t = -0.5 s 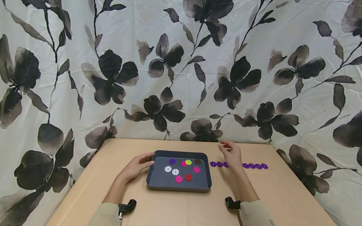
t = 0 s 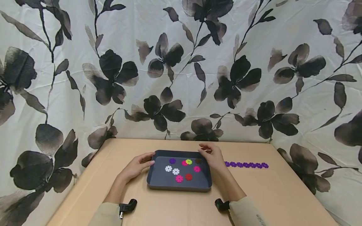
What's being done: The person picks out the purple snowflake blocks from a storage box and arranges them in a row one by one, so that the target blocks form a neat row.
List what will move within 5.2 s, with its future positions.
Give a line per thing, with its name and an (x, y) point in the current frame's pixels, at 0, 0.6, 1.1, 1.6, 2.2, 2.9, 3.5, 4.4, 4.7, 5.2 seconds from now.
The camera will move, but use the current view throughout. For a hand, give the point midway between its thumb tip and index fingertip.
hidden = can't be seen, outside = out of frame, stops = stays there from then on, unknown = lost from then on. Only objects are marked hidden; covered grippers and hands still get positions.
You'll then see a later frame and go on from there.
purple snowflake block: (173, 161) (173, 161) (173, 161) (173, 162) (177, 161) (177, 162) (178, 155) (205, 146) (215, 144) (233, 145)
right hand: (198, 148) (180, 155) (171, 159) (171, 163) (174, 164) (174, 164) (174, 156) (203, 146) (213, 145) (232, 145)

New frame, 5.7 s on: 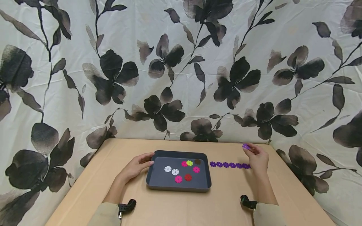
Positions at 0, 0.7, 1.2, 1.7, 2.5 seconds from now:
purple snowflake block: (246, 147) (270, 158) (271, 163) (272, 164) hidden
right hand: (246, 146) (270, 157) (272, 163) (274, 164) unknown

